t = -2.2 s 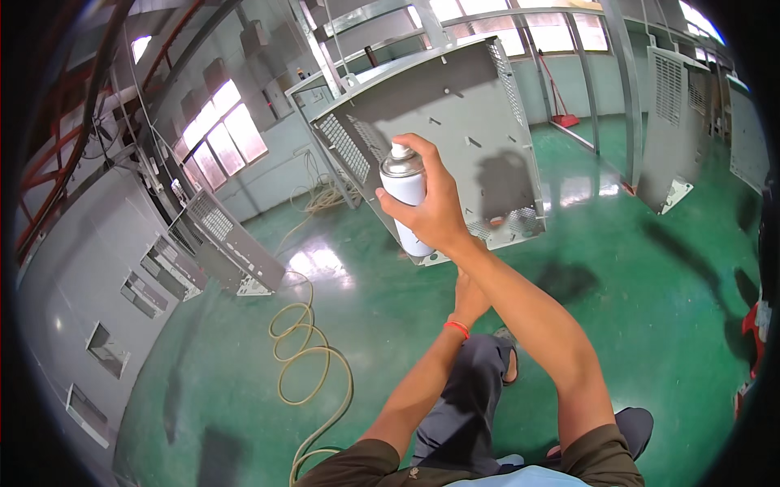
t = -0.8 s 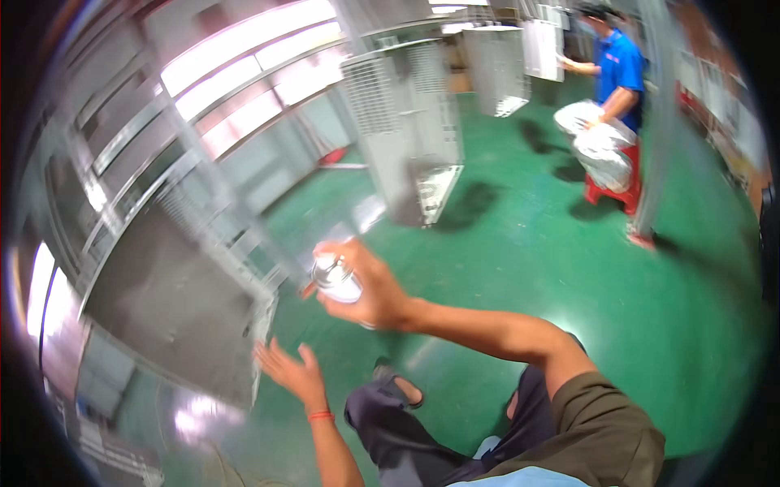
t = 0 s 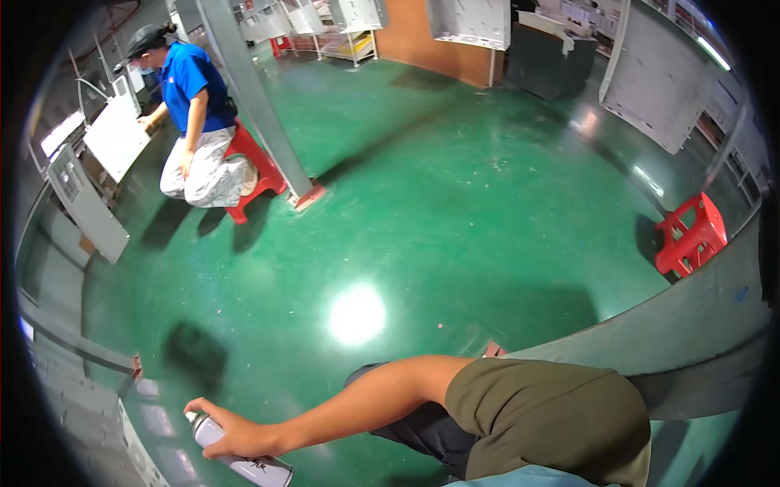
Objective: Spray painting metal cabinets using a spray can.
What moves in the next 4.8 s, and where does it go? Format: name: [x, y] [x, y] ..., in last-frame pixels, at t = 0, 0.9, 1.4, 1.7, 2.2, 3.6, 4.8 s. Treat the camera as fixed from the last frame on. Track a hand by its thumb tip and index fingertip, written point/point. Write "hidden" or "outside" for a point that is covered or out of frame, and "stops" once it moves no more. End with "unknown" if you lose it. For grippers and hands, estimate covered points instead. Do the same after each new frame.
white spray paint can: [240, 453] [209, 435] [243, 451] [248, 442] [243, 428] hidden [163, 441]
left hand: outside outside/[305, 484] [294, 483]/[290, 476] [268, 472]/[258, 466] [210, 472]/[182, 474] outside [232, 462]/[208, 465]
right hand: [210, 454]/[185, 412] [203, 450]/[184, 411] [207, 446]/[194, 399] [214, 438]/[203, 397] [207, 426]/[190, 382] unknown

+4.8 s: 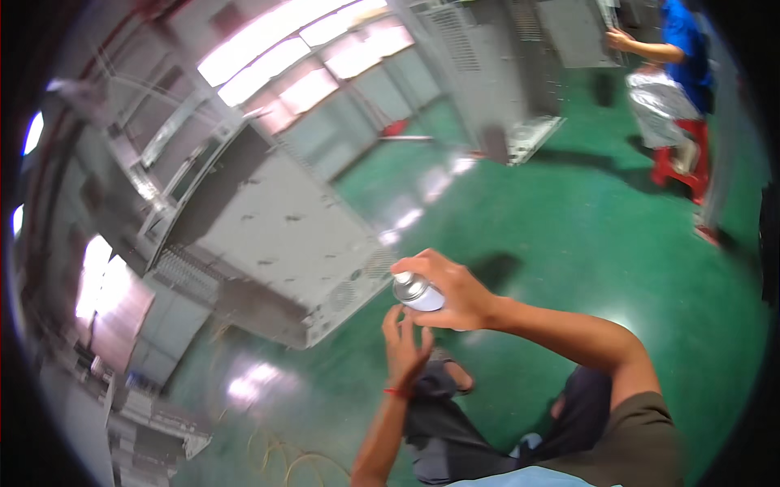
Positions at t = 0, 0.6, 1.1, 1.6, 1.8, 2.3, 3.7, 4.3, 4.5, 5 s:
white spray paint can: [418, 293] [521, 270] [515, 271] [514, 272] [524, 272] [540, 270] [568, 239] [574, 226] [575, 222] [552, 195]
left hand: [429, 331]/[415, 310] [449, 334]/[450, 325] [462, 336]/[463, 328] [458, 335]/[459, 326] [463, 336]/[463, 328] [470, 336]/[470, 328] [488, 326]/[485, 318] [496, 317]/[492, 310] [498, 313]/[494, 307] [502, 297]/[497, 291]
right hand: [414, 311]/[400, 263] [498, 262]/[507, 216] [493, 263]/[507, 214] [492, 264]/[502, 214] [501, 264]/[510, 215] [515, 260]/[526, 212] [579, 186]/[565, 188] [581, 175]/[568, 179] [582, 172]/[570, 175] [535, 180]/[539, 145]

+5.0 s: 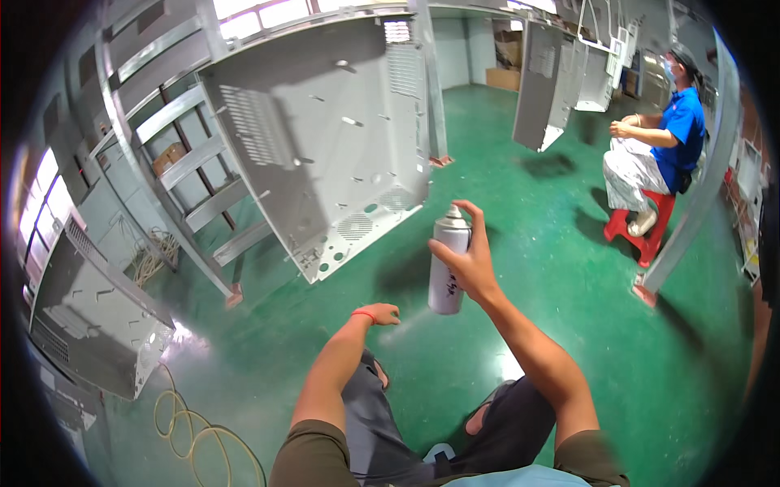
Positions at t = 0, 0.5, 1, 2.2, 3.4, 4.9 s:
white spray paint can: [448, 263] [389, 119] [379, 166] [545, 227] [578, 219] [581, 194]
left hand: [400, 325]/[399, 317] [412, 322]/[411, 313] [422, 319]/[419, 313] [424, 293]/[419, 293] [453, 292]/[446, 288] [468, 268]/[462, 265]
right hand: [433, 243]/[455, 204] [370, 118]/[395, 76] [350, 158]/[384, 105] [544, 203]/[552, 193] [588, 183]/[574, 184] [585, 163]/[574, 163]

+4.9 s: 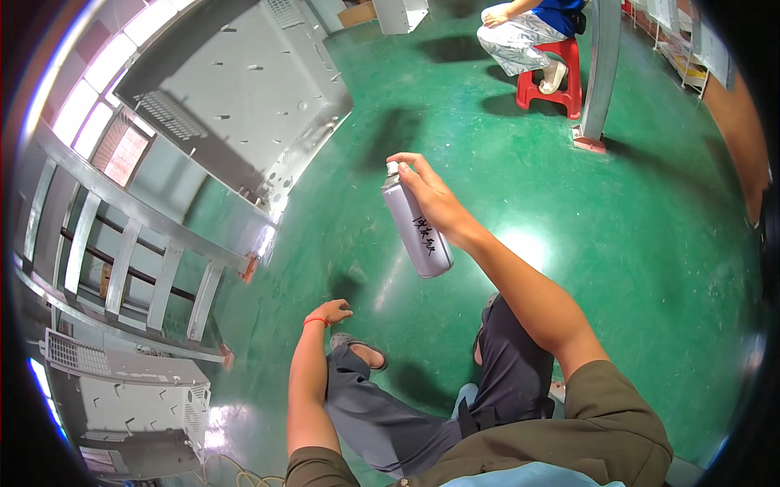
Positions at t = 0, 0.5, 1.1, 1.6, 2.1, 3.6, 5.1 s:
white spray paint can: [417, 223] [436, 204] [430, 190] [433, 182] [436, 163] [286, 38] [460, 95]
left hand: [352, 313]/[348, 307] [362, 304]/[357, 298] [362, 297]/[356, 292] [363, 296]/[358, 291] [368, 285]/[362, 280] [384, 241]/[379, 240] [385, 219]/[380, 221]
right hand: [402, 164]/[390, 165] [422, 149]/[408, 147] [410, 139]/[406, 137] [406, 138]/[408, 130] [411, 126]/[413, 115] [260, 47]/[282, 4] [435, 79]/[435, 61]

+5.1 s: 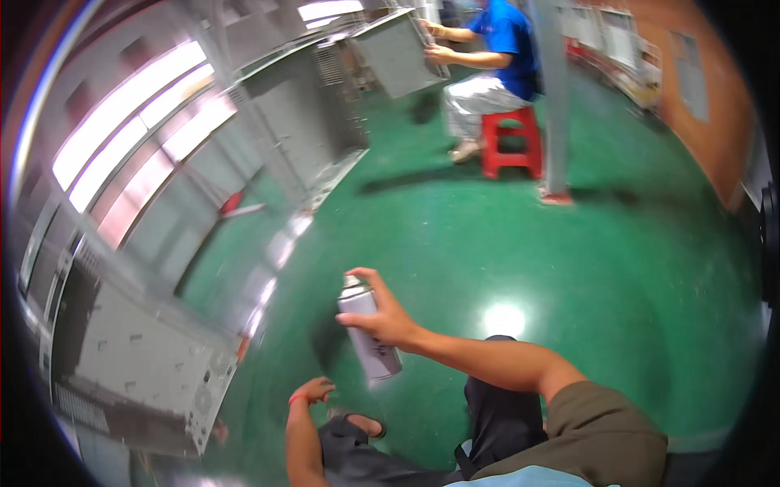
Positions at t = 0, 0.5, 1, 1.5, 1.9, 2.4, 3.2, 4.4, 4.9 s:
white spray paint can: [368, 331] [363, 313] [346, 267] [346, 273] [346, 277] [346, 283] [371, 294] [268, 102] [265, 163]
left hand: [329, 390]/[327, 386] [343, 392]/[340, 392] [393, 354]/[392, 355] [409, 348]/[408, 350] [403, 350]/[402, 352] [364, 378]/[369, 381] [370, 379]/[363, 384] [385, 365]/[373, 370] [389, 354]/[385, 362]
right hand: [332, 318]/[339, 273] [338, 294]/[350, 248] [322, 297]/[336, 243] [313, 306]/[325, 250] [311, 311]/[320, 260] [326, 289]/[340, 241] [345, 280]/[356, 237] [248, 97]/[262, 56] [243, 158]/[253, 103]

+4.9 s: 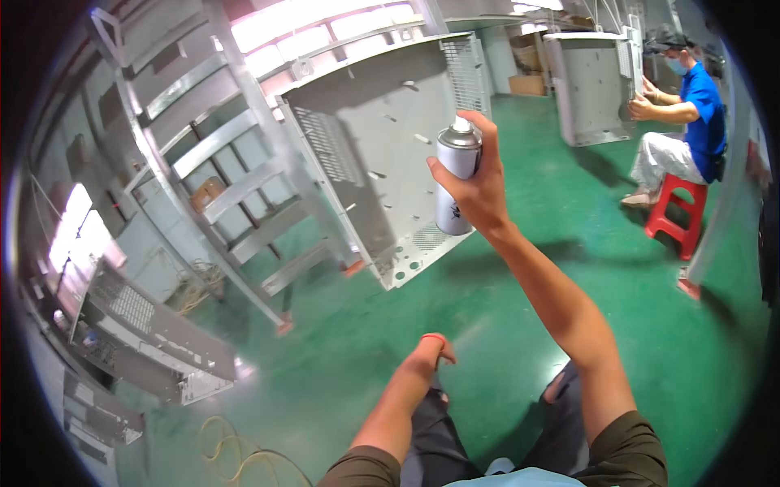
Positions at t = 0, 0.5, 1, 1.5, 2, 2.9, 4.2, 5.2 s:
white spray paint can: [457, 178] [369, 178] [497, 230] [559, 253] [560, 259] [527, 296] [572, 286] [569, 270]
left hand: [458, 365]/[450, 367] [460, 356]/[452, 357] [469, 347]/[461, 347] [454, 351]/[445, 351] [480, 333]/[468, 332] [476, 333]/[466, 332] [506, 321]/[494, 320] [508, 306]/[496, 306]
right hand: [438, 160]/[467, 112] [340, 173]/[353, 108] [470, 228]/[477, 179] [544, 247]/[553, 212] [544, 257]/[547, 223] [519, 306]/[506, 277] [570, 294]/[547, 275] [566, 278]/[544, 260]

